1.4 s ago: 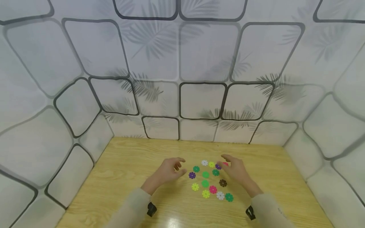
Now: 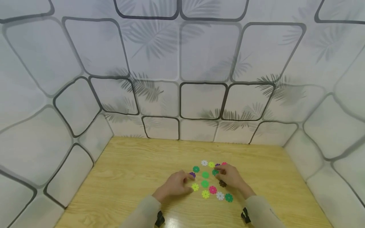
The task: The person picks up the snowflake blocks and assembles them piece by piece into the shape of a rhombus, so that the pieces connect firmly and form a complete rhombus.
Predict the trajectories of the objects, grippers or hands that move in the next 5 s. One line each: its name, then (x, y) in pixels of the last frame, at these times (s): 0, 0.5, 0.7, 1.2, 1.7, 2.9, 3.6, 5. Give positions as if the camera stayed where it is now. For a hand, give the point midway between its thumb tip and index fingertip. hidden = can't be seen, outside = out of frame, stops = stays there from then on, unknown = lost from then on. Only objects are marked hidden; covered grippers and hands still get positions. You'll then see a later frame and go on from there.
yellow snowflake block: (196, 187) (196, 187) (196, 187) (196, 187) (193, 186) (188, 162) (191, 158) (196, 159)
dark green snowflake block: (215, 172) (215, 172) (215, 172) (216, 172) (216, 172) (209, 164) (203, 158) (201, 158)
left hand: (193, 185) (194, 186) (194, 186) (195, 187) (193, 187) (187, 161) (190, 156) (195, 158)
right hand: (214, 172) (214, 172) (214, 172) (214, 173) (215, 172) (209, 166) (203, 160) (201, 159)

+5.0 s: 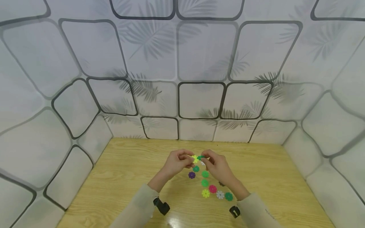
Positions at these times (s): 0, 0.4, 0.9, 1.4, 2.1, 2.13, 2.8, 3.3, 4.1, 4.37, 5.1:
light green snowflake block: (205, 174) (205, 174) (205, 174) (205, 174) (205, 174) (205, 174) (205, 174) (206, 173) (207, 167) (206, 164) (205, 160)
right hand: (200, 159) (200, 159) (199, 160) (202, 163) (205, 172) (205, 172) (205, 173) (205, 174) (206, 165) (206, 163) (205, 159)

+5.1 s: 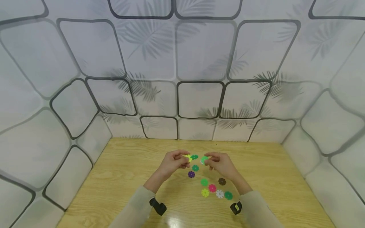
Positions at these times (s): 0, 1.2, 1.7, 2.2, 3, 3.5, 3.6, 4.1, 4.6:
left hand: (189, 156) (190, 156) (190, 157) (191, 158) (192, 159) (193, 159) (193, 160) (193, 159) (197, 159)

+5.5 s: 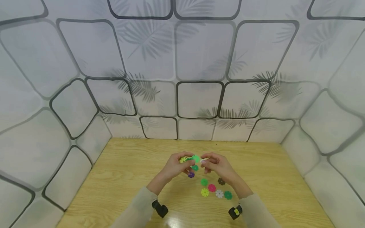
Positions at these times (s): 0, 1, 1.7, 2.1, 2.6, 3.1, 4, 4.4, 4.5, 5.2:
light green snowflake block: (204, 182) (204, 182) (204, 182) (204, 182) (204, 183) (204, 174) (203, 159) (202, 158) stops
right hand: (201, 160) (203, 176) (203, 179) (202, 180) (203, 180) (204, 172) (203, 160) (203, 159) stops

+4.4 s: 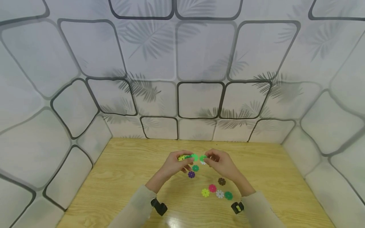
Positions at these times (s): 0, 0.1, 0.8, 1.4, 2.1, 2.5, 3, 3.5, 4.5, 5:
dark green snowflake block: (188, 156) (188, 156) (190, 157) (189, 155) (189, 156) (187, 158) (186, 161) (184, 163) (183, 160) (181, 159)
light green snowflake block: (195, 157) (195, 157) (197, 158) (196, 157) (195, 157) (195, 159) (193, 159) (191, 161) (189, 158) (187, 157)
light green snowflake block: (202, 158) (202, 158) (201, 158) (200, 156) (199, 156) (199, 157) (198, 160) (197, 160) (195, 156) (192, 154)
right hand: (203, 159) (203, 159) (202, 158) (201, 156) (202, 156) (201, 158) (200, 160) (204, 161) (219, 163) (226, 167)

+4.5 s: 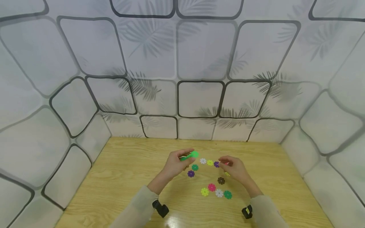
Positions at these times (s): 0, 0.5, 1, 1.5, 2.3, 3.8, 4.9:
yellow snowflake block: (228, 174) (228, 174) (228, 172) (228, 171) (223, 168) (204, 155) (201, 156)
right hand: (219, 162) (226, 166) (228, 171) (228, 172) (224, 167) (205, 155) (202, 155)

